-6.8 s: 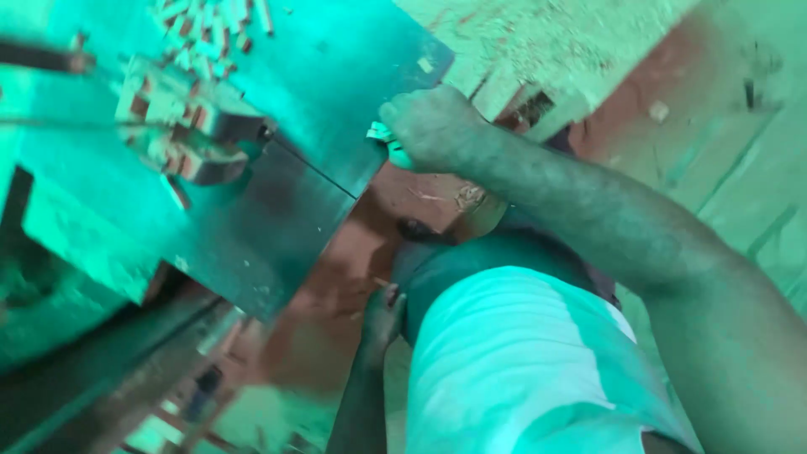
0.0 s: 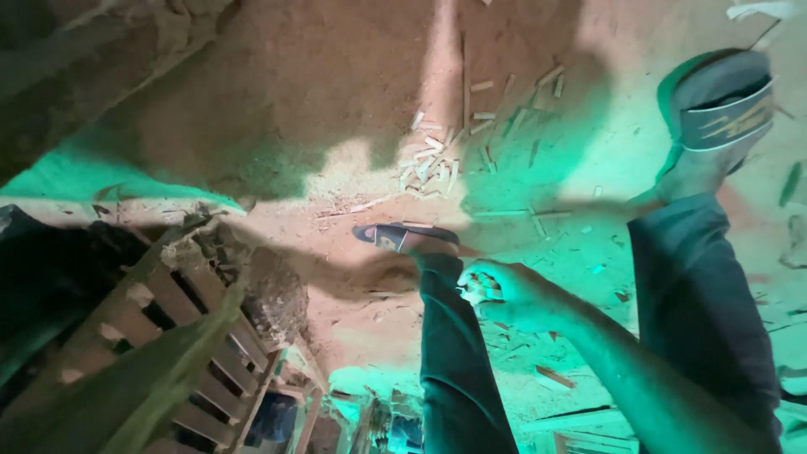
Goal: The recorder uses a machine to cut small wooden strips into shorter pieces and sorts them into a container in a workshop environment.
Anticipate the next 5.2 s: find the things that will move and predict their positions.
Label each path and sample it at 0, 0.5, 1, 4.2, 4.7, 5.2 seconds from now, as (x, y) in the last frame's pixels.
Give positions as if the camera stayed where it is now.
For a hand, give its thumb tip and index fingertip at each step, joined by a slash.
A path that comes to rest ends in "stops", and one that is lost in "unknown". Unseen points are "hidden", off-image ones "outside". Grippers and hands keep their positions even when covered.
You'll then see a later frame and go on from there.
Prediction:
bunch of short wooden pieces: (477, 286) (556, 283) hidden hidden hidden hidden
right hand: (480, 312)/(463, 278) (542, 324)/(526, 268) unknown

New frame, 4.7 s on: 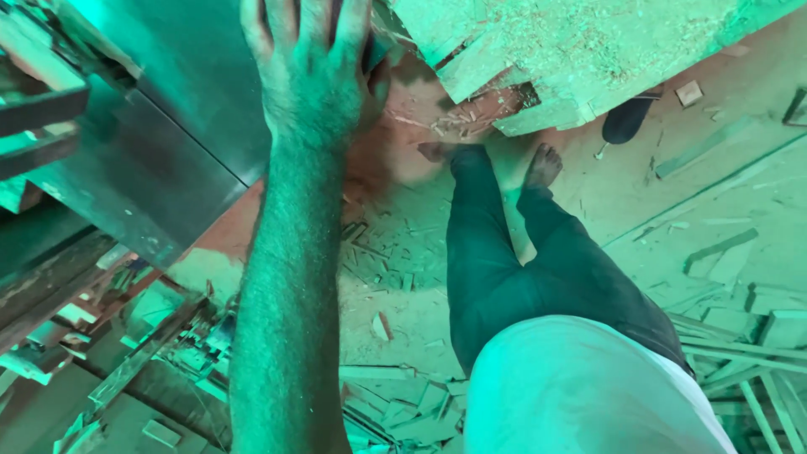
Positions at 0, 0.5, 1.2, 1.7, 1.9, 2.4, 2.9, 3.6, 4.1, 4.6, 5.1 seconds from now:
bunch of thin wooden strips: hidden hidden hidden hidden hidden outside outside outside (459, 159) (379, 310) (400, 281)
left hand: (371, 56)/outside (361, 46)/outside (383, 40)/outside (380, 32)/outside (378, 52)/outside (370, 53)/outside (374, 67)/outside (395, 128)/(357, 37) (324, 319)/(303, 306) (351, 324)/(346, 286) (196, 319)/(205, 309)

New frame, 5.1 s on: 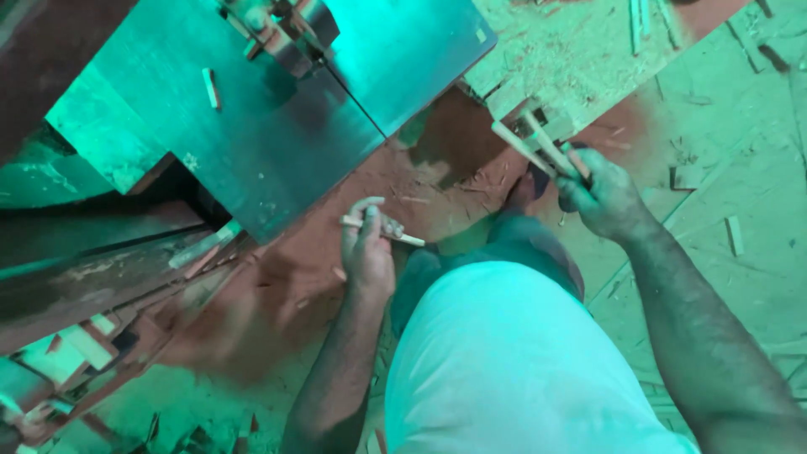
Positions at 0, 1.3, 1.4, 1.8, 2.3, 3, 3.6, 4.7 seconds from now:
bunch of thin wooden strips: (540, 148) (383, 127) (379, 127) (383, 144) (380, 125) (388, 121) (390, 118) (379, 129)
thin wooden strip: hidden hidden hidden hidden hidden (418, 59) (409, 44) (428, 36)
left hand: (372, 212)/(379, 204) (355, 190)/(324, 180) (343, 186)/(307, 175) (369, 168)/(329, 140) (350, 161)/(340, 161) (357, 158)/(345, 150) (359, 153)/(352, 148) (354, 162)/(334, 159)
right hand: (560, 189)/(561, 179) (422, 102)/(403, 95) (417, 104)/(397, 96) (413, 116)/(389, 108) (428, 89)/(399, 76) (439, 55)/(417, 33) (438, 31)/(424, 11) (431, 100)/(418, 87)

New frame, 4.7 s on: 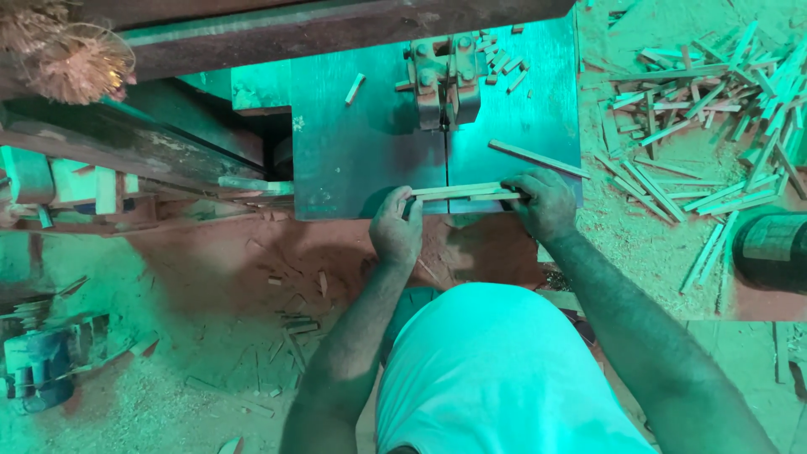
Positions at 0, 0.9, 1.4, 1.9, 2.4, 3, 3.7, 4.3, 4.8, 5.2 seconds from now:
bunch of thin wooden strips: (456, 192) (468, 192) (467, 190) (464, 191) (465, 190) (455, 192) (435, 195) (440, 194) (460, 190) (466, 191)
thin wooden strip: (538, 159) (538, 159) (538, 159) (538, 159) (538, 159) (538, 159) (538, 159) (538, 159) (538, 159) (522, 156)
right hand: (510, 200)/(508, 184) (529, 182)/(532, 171) (511, 197)/(517, 179) (511, 197)/(518, 188) (508, 199)/(522, 172) (486, 188)/(476, 171) (461, 205)/(453, 186) (458, 207)/(454, 186) (498, 203)/(501, 175) (538, 162)/(536, 153)

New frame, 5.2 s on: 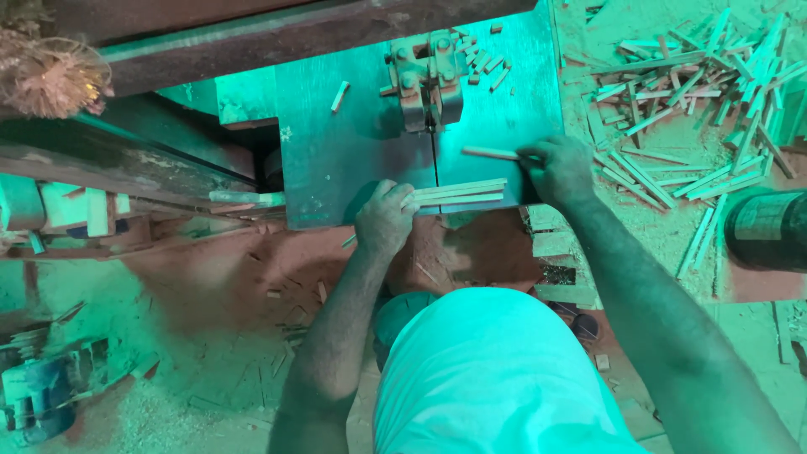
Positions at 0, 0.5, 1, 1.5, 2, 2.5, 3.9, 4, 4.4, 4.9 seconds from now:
bunch of thin wooden strips: (454, 193) (441, 196) (435, 194) (430, 193) (430, 193) (432, 193) (454, 134) (453, 134) (457, 130) (465, 119)
thin wooden strip: (507, 155) (451, 178) (444, 180) (438, 182) (437, 183) (438, 185) hidden hidden hidden hidden
left hand: (413, 201)/(411, 190) (414, 206)/(408, 191) (417, 208)/(391, 169) (416, 206)/(400, 176) (415, 205)/(405, 183) (417, 204)/(408, 186) (379, 371)/(364, 371) (379, 358)/(365, 358) (385, 362)/(375, 360) (377, 372)/(367, 371)
right hand: (522, 160)/(520, 152) (479, 186)/(467, 173) (469, 185)/(458, 178) (457, 203)/(456, 180) (456, 203)/(456, 180) (455, 208)/(456, 176) (478, 141)/(477, 119) (477, 139)/(476, 118) (475, 136)/(475, 114) (474, 131)/(475, 107)

